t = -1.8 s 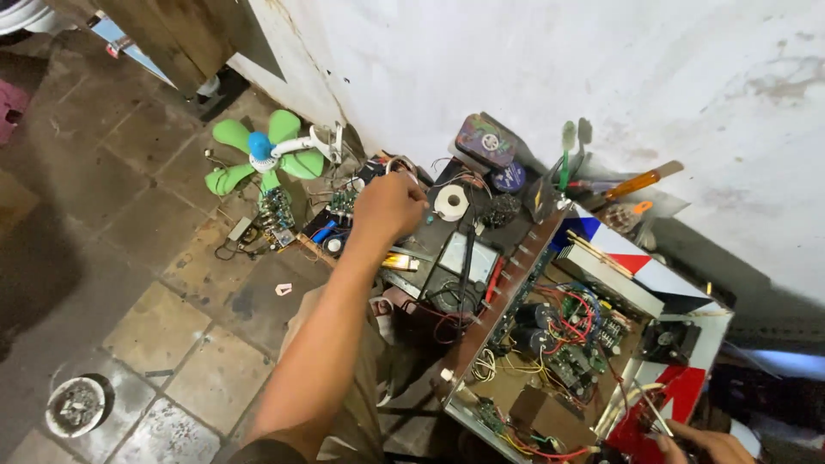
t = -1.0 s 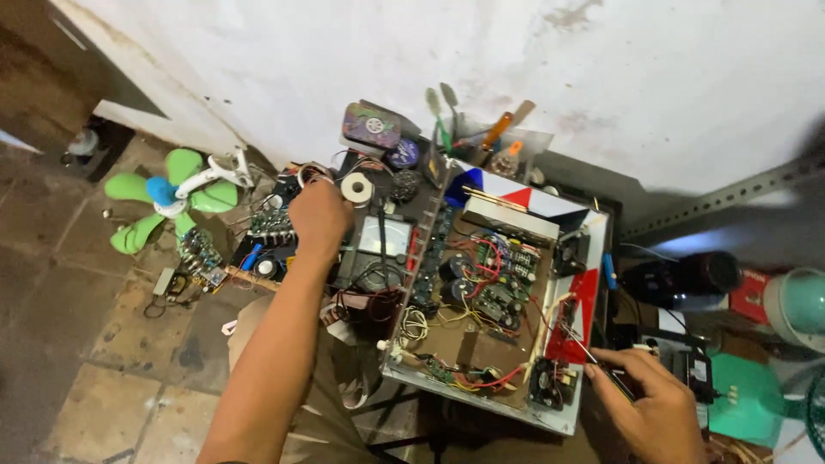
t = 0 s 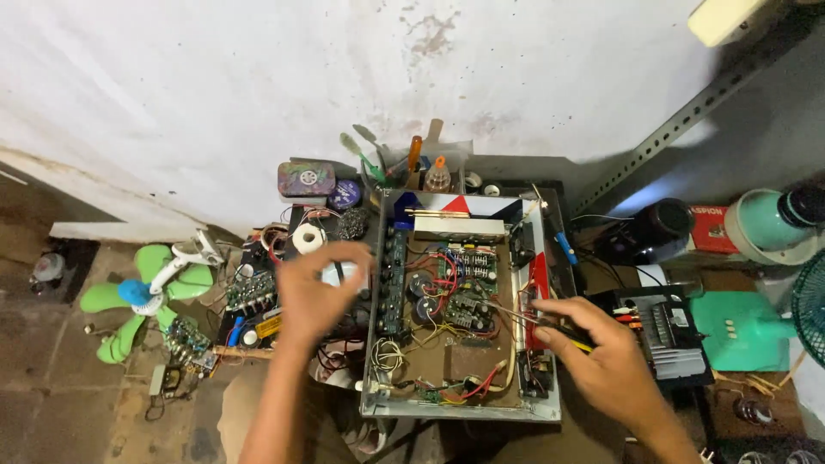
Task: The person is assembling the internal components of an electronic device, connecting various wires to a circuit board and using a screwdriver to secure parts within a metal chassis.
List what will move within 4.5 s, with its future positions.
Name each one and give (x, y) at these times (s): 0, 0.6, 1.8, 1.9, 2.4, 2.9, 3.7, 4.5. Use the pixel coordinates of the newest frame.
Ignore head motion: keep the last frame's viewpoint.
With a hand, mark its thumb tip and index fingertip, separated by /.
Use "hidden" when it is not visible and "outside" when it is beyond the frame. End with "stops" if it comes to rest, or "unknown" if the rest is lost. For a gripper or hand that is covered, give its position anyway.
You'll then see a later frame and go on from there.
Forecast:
black and yellow screwdriver: (552, 329) (483, 310) (373, 290) (374, 290) (385, 293) (422, 283) hidden hidden
left hand: (361, 264)/(361, 254) (412, 308)/(411, 292) (358, 299)/(336, 266) (363, 300)/(341, 267) (376, 299)/(353, 232) (396, 290)/(384, 229) (398, 293)/(406, 267) (404, 312)/(416, 275)
right hand: (542, 338)/(535, 310) (491, 322)/(480, 309) (404, 295)/(379, 280) (408, 295)/(382, 280) (425, 295)/(393, 294) (460, 285)/(434, 285) (444, 273)/(463, 288) (450, 270)/(461, 285)

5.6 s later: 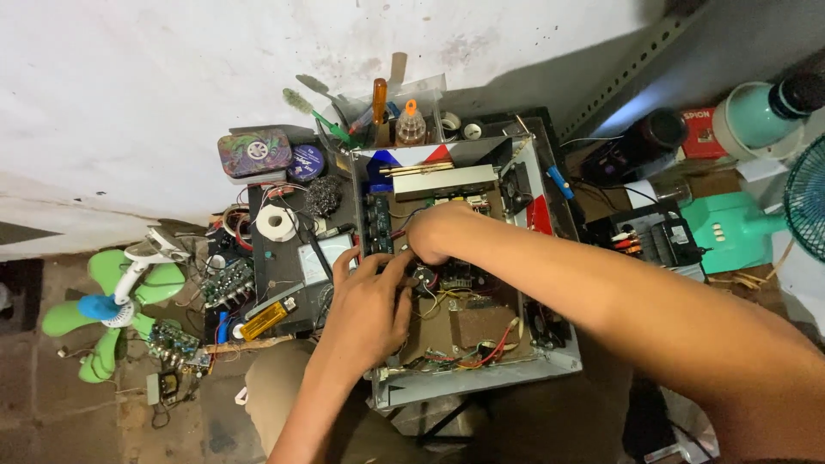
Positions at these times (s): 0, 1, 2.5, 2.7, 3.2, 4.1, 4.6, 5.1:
left hand: (404, 287)/(412, 254) (402, 290)/(414, 252) (401, 293)/(411, 258) (402, 293)/(409, 261) (427, 258)/(421, 259) (413, 248)/(439, 229) (338, 243)/(341, 224) (375, 237)/(369, 212)
right hand: (447, 249)/(444, 252) (449, 244)/(445, 245) (441, 237)/(445, 244) (420, 226)/(427, 212) (408, 197)/(419, 190) (445, 231)/(443, 223) (441, 233)/(432, 221) (440, 230)/(433, 218)

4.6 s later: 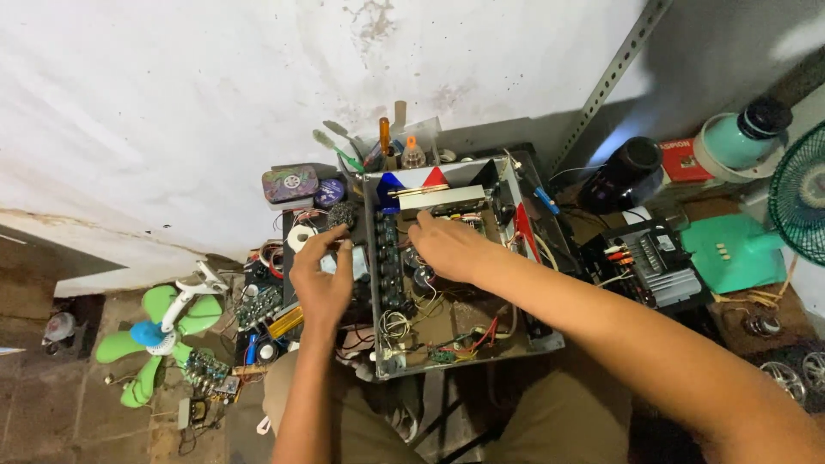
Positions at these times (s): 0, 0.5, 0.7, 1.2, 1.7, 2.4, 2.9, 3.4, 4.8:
left hand: (343, 240)/(345, 222) (373, 237)/(369, 218) (375, 235)/(371, 216) (368, 235)/(370, 210) (369, 239)/(371, 213) (368, 241)/(369, 212) (368, 242)/(370, 211) stops
right hand: (430, 240)/(423, 231) (429, 237)/(425, 229) (425, 241)/(420, 229) (417, 239)/(426, 240) (420, 238)/(432, 244) (421, 239)/(426, 235) (431, 236)/(439, 241) (424, 236)/(432, 239) (429, 235)/(440, 238)

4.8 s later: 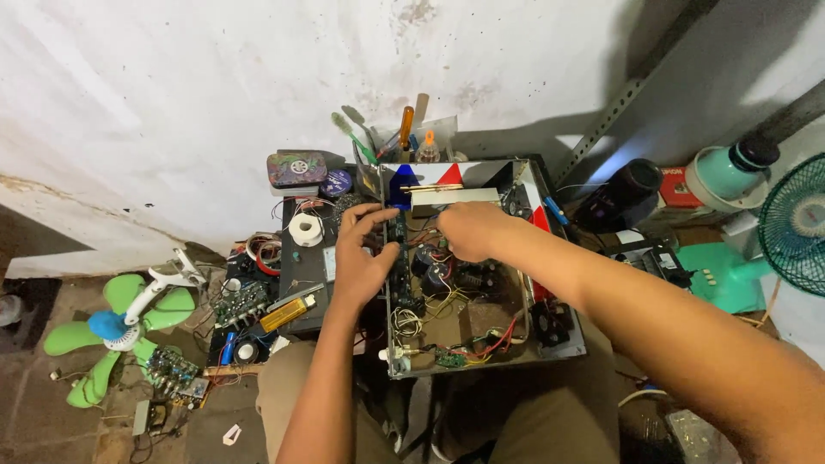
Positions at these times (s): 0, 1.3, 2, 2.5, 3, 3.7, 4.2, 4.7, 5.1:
right hand: (452, 241)/(464, 245) (532, 253)/(531, 253) (529, 254)/(528, 254) (518, 250)/(525, 258) (517, 251)/(524, 257) (517, 257)/(526, 263) (518, 264)/(525, 268) (522, 268)/(525, 271) (514, 251)/(512, 250)

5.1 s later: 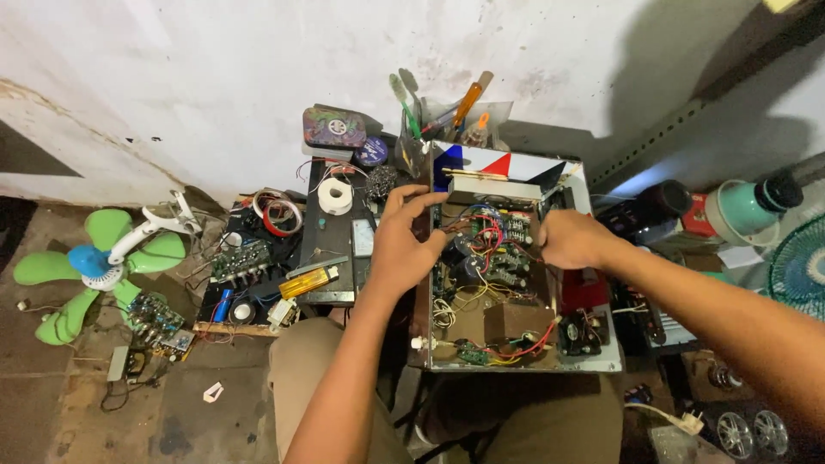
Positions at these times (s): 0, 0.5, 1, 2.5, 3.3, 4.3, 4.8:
right hand: (551, 252)/(546, 250) (556, 262)/(558, 267) (556, 260)/(557, 267) (557, 257)/(552, 258) (662, 283)/(655, 280) (563, 262)/(558, 255) (562, 262)/(559, 261)

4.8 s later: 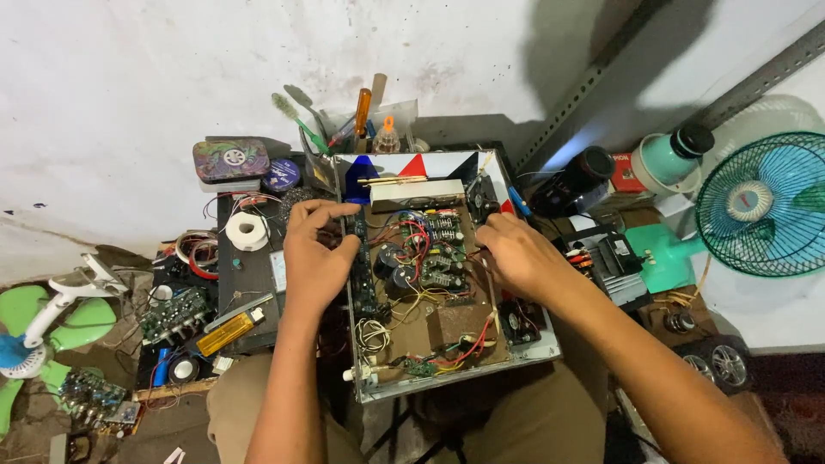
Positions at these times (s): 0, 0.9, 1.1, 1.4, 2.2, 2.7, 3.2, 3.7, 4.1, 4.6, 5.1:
right hand: (489, 250)/(485, 250) (484, 237)/(486, 244) (486, 240)/(489, 245) (492, 254)/(491, 246) (492, 258)/(490, 251) (478, 249)/(478, 251) (485, 258)/(486, 251) (483, 266)/(487, 255) (478, 256)/(480, 254) (482, 262)/(486, 261) (481, 254)/(478, 255)

